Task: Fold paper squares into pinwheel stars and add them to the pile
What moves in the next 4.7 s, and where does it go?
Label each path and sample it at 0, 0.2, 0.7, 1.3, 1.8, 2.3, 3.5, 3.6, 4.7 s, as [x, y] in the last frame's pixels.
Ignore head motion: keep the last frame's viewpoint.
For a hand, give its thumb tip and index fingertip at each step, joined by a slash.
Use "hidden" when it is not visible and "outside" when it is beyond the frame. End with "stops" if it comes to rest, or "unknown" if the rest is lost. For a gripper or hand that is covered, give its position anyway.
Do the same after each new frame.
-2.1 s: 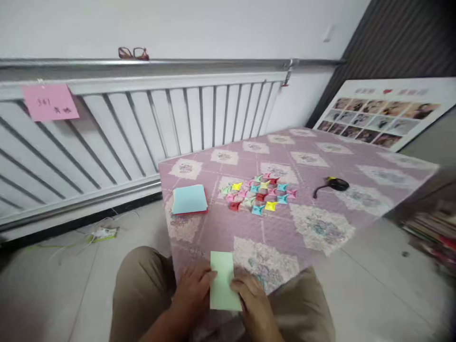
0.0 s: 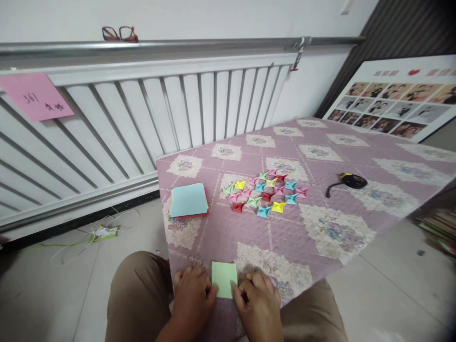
left hand: [211, 284]/[209, 294] [211, 284]/[209, 293] [211, 283]/[208, 293] [220, 289]/[224, 288] [227, 301]/[235, 298] [227, 302]/[237, 298] [207, 306]/[217, 297] [200, 304]/[211, 295] [202, 312]/[214, 297]
right hand: [236, 283]/[241, 294] [236, 281]/[241, 293] [237, 282]/[241, 296] [239, 284]/[238, 288] [243, 290]/[232, 278] [237, 286]/[231, 272] [240, 284]/[232, 272] [241, 284]/[232, 272] [247, 308]/[241, 297]

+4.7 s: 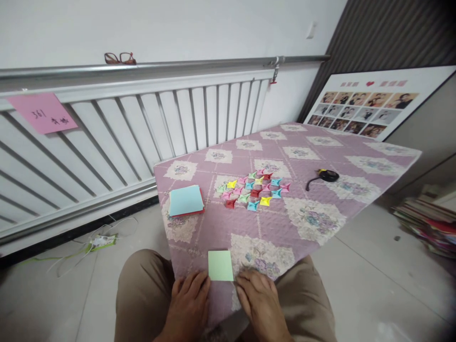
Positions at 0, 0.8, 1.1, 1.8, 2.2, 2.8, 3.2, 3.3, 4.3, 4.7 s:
light green paper sheet: [221, 266] [221, 267] [225, 276] [222, 271] [220, 269] [220, 269] [220, 269] [220, 269] [223, 267] [225, 269]
left hand: [202, 292]/[212, 279] [197, 289]/[201, 271] [212, 286]/[216, 283] [196, 280]/[199, 280] [199, 274]/[198, 278] [200, 270]/[197, 274] [200, 270]/[197, 274] [200, 270]/[197, 274] [208, 285]/[215, 279] [207, 285]/[215, 280]
right hand: [241, 285]/[235, 277] [235, 279]/[227, 281] [232, 291]/[226, 286] [222, 287]/[221, 295] [222, 280]/[223, 290] [222, 278]/[226, 289] [222, 276]/[225, 288] [222, 277]/[225, 287] [224, 278]/[225, 286] [220, 296]/[213, 286]

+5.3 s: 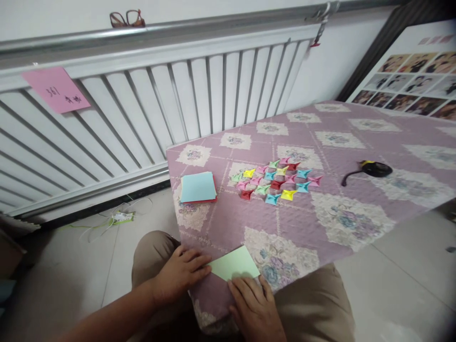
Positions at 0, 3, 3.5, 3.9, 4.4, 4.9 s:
light green paper sheet: [236, 265] hidden [238, 259] [239, 259] [241, 252] [244, 253]

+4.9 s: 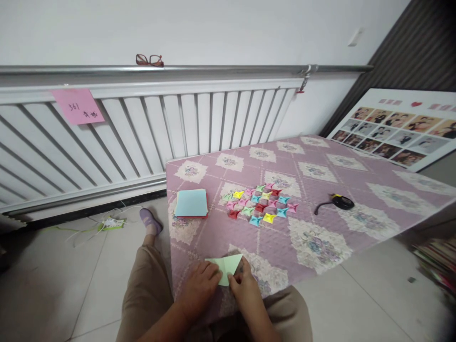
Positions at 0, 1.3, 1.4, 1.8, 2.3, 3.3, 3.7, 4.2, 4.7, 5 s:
left hand: [218, 281]/[222, 275] [207, 267]/[212, 266] [208, 264]/[211, 265] [211, 259]/[209, 262] [211, 259]/[208, 262] [213, 258]/[210, 257] [213, 258]/[210, 256] [214, 262]/[214, 260] [218, 270]/[223, 270] [217, 268]/[223, 269]
right hand: [231, 274]/[238, 257] [229, 283]/[225, 286] [229, 282]/[225, 285] [228, 277]/[227, 282] [228, 275]/[228, 282] [227, 274]/[229, 281] [227, 274]/[229, 282] [227, 274]/[229, 280] [230, 286]/[224, 273] [228, 296]/[222, 279]

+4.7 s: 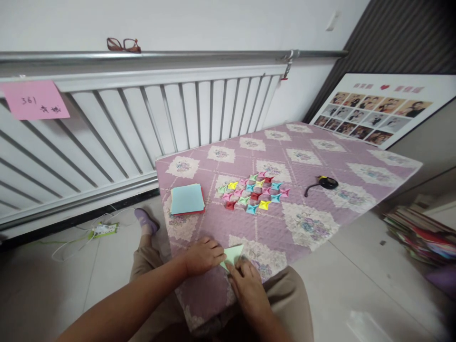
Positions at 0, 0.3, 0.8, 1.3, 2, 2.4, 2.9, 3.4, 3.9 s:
left hand: [221, 262]/[226, 261] [219, 260]/[226, 260] [223, 264]/[225, 254] [213, 257]/[217, 249] [219, 271]/[225, 259] [227, 299]/[231, 267] [225, 295]/[230, 266] [226, 291]/[222, 256] [222, 266]/[223, 254]
right hand: [233, 275]/[227, 264] [233, 285]/[226, 269] [231, 285]/[226, 269] [233, 283]/[227, 270] [234, 282]/[228, 270] [239, 284]/[230, 273] [225, 286]/[220, 258] [237, 276]/[233, 247] [234, 275]/[225, 255]

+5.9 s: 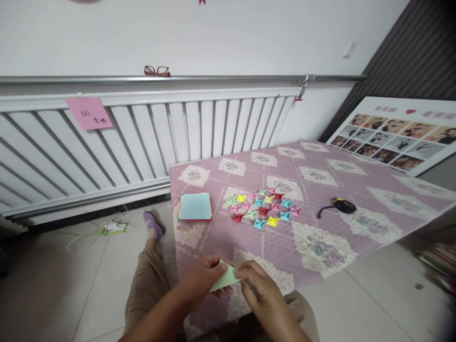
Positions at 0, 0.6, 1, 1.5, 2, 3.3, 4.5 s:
light green paper sheet: [224, 276] [230, 277] [234, 282] [231, 283] [234, 276] [229, 271] [231, 275]
left hand: [229, 261]/[231, 268] [232, 266]/[232, 272] [235, 273]/[233, 277] [231, 269]/[230, 282] [230, 286]/[229, 295] [229, 282]/[228, 262] [233, 285]/[231, 284]
right hand: [244, 281]/[234, 278] [243, 272]/[243, 287] [240, 273]/[240, 284] [242, 275]/[242, 290] [249, 271]/[248, 288] [245, 273]/[246, 276] [231, 283]/[228, 286]

